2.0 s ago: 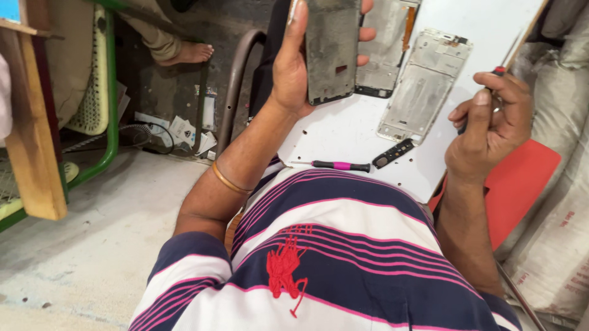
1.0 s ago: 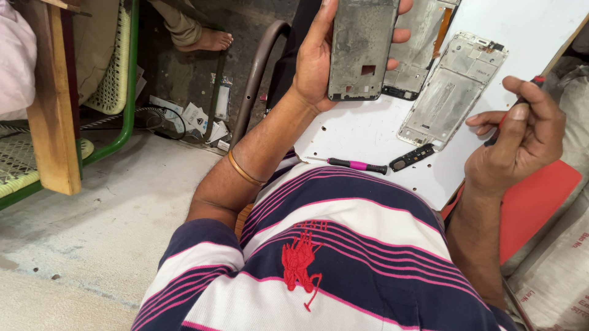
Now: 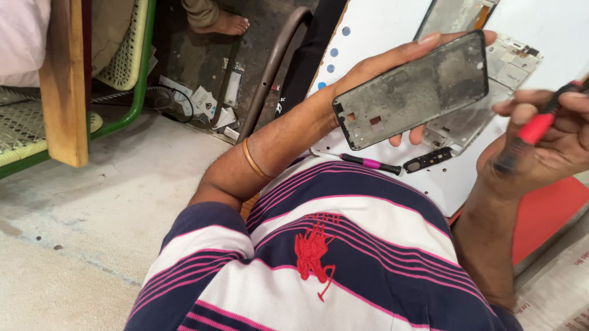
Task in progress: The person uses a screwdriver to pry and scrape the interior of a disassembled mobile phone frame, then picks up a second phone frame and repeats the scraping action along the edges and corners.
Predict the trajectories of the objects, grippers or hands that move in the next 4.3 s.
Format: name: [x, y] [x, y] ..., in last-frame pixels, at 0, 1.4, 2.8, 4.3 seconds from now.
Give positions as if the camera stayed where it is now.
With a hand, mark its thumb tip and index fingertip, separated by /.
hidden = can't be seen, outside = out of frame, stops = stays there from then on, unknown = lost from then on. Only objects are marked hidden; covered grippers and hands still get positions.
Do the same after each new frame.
dark grey phone frame: [411, 90] [415, 98] [425, 109] [417, 121]
red and black screwdriver: [545, 118] [492, 140] [473, 136] [564, 149]
left hand: [428, 31]/[476, 31] [422, 52]/[466, 27] [418, 61]/[456, 24] [428, 86]/[469, 61]
right hand: [519, 108]/[559, 96] [482, 124]/[492, 108] [456, 119]/[466, 106] [542, 134]/[538, 120]

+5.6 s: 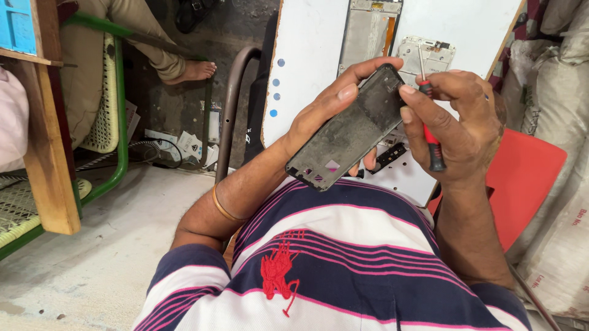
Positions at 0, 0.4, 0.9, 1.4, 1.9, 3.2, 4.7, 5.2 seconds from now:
dark grey phone frame: [351, 127] [347, 127] [359, 113] [362, 118] [359, 121] [338, 117] [352, 128] [340, 127]
red and black screwdriver: [430, 120] [427, 121] [452, 133] [439, 132] [451, 135] [468, 156] [456, 141] [451, 135]
left hand: [349, 84]/[390, 64] [345, 86]/[389, 62] [346, 78]/[379, 45] [349, 85]/[387, 49] [344, 84]/[394, 50] [319, 75]/[374, 52] [351, 95]/[394, 71] [338, 87]/[385, 71]
right hand: [402, 104]/[403, 90] [393, 104]/[402, 99] [435, 122]/[457, 101] [419, 117]/[434, 102] [430, 123]/[445, 103] [446, 140]/[454, 124] [429, 122]/[438, 108] [421, 124]/[430, 114]

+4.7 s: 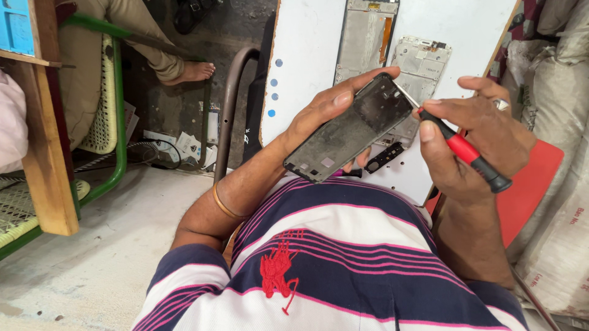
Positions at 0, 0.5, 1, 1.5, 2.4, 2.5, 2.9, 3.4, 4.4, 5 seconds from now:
dark grey phone frame: [349, 127] [338, 126] [337, 129] [340, 132] [343, 138] [343, 137] [345, 136] [350, 134] [335, 128] [329, 122]
red and black screwdriver: [452, 139] [447, 133] [455, 146] [450, 147] [438, 146] [439, 144] [438, 142] [445, 135] [456, 135] [455, 152]
left hand: [348, 94]/[391, 70] [335, 86]/[382, 70] [331, 88]/[384, 76] [334, 89]/[385, 81] [340, 98]/[390, 88] [341, 98]/[391, 88] [341, 99]/[390, 85] [348, 104]/[388, 74] [324, 88]/[369, 63] [313, 89]/[362, 64]
right hand: [425, 120]/[434, 106] [418, 123]/[426, 112] [425, 133]/[436, 118] [422, 132]/[432, 117] [410, 127]/[420, 114] [410, 126]/[420, 113] [411, 124]/[421, 109] [417, 114]/[426, 104] [426, 118]/[432, 108] [425, 135]/[433, 122]

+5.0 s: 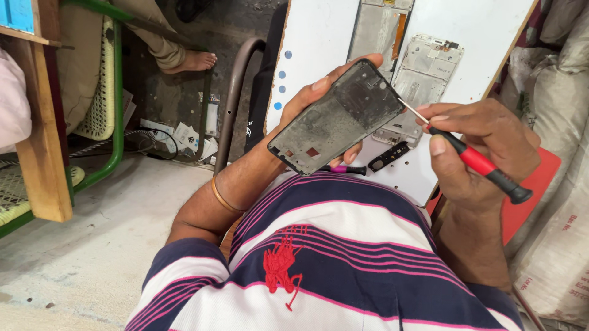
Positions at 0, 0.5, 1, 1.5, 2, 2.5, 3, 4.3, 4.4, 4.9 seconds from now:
red and black screwdriver: [465, 152] [465, 160] [461, 164] [457, 162] [457, 163] [459, 164] [461, 166] [462, 160] [466, 159] [458, 154]
left hand: [323, 82]/[373, 59] [323, 88]/[379, 69] [315, 73]/[370, 54] [317, 70]/[371, 49] [315, 74]/[368, 52] [316, 76]/[371, 52] [316, 76]/[371, 52] [328, 84]/[378, 65] [322, 80]/[374, 59] [325, 72]/[375, 47]
right hand: [435, 133]/[443, 121] [435, 140]/[444, 128] [432, 145]/[443, 133] [432, 136]/[443, 125] [433, 139]/[443, 128] [435, 138]/[445, 127] [434, 139]/[446, 128] [434, 139]/[443, 130] [440, 139]/[449, 130] [433, 132]/[442, 121]

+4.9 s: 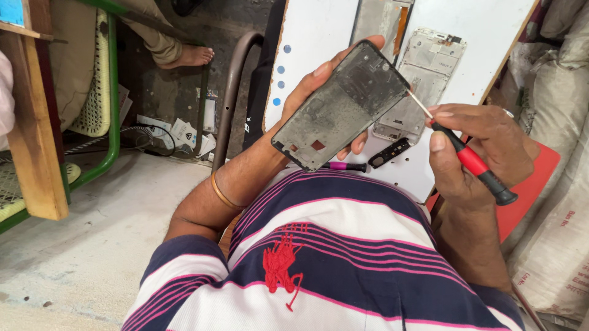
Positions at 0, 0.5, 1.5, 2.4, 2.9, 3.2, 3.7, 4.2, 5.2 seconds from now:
dark grey phone frame: [341, 105] [368, 90] [398, 75] [381, 79] [352, 60] [358, 64] [371, 90] [386, 92] [358, 58]
red and black screwdriver: [462, 150] [446, 145] [392, 163] [390, 154] [413, 157] [424, 143] [478, 91] [471, 99] [482, 110]
left hand: [326, 66]/[377, 40] [356, 67]/[380, 28] [372, 39]/[417, 46] [355, 46]/[404, 46] [316, 23]/[375, 15] [325, 22]/[384, 17] [344, 54]/[396, 56] [366, 78]/[391, 44] [329, 24]/[386, 21]
right hand: [436, 127]/[446, 116] [420, 124]/[431, 112] [369, 153]/[366, 143] [368, 140]/[365, 131] [389, 142]/[388, 133] [406, 127]/[408, 120] [457, 78]/[462, 70] [456, 82]/[458, 72] [459, 99]/[467, 88]

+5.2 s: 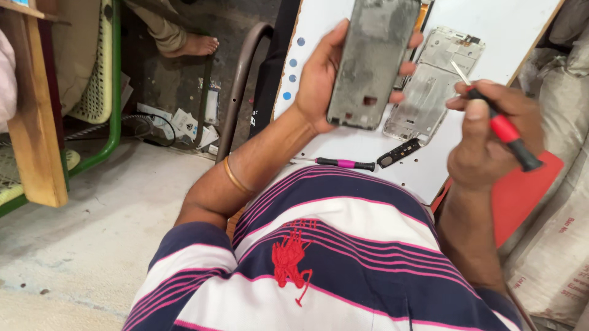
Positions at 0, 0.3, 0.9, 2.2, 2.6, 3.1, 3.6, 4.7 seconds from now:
dark grey phone frame: [373, 57] [388, 72] [405, 68] [429, 62] [437, 68] [452, 66] [433, 67] [441, 73]
red and black screwdriver: [495, 116] [455, 124] [460, 111] [462, 118] [469, 117] [467, 123] [456, 121] [479, 116]
left hand: [345, 21]/[403, 21] [388, 65]/[378, 5] [368, 63]/[375, 28] [400, 114]/[391, 27] [390, 95]/[397, 76] [397, 104]/[398, 94] [383, 105]/[378, 98] [384, 87]/[396, 56]
right hand: [473, 104]/[481, 93] [430, 120]/[438, 107] [426, 110]/[446, 106] [427, 110]/[449, 110] [432, 109]/[456, 111] [430, 111]/[453, 111] [422, 109]/[442, 110] [444, 109]/[471, 109]

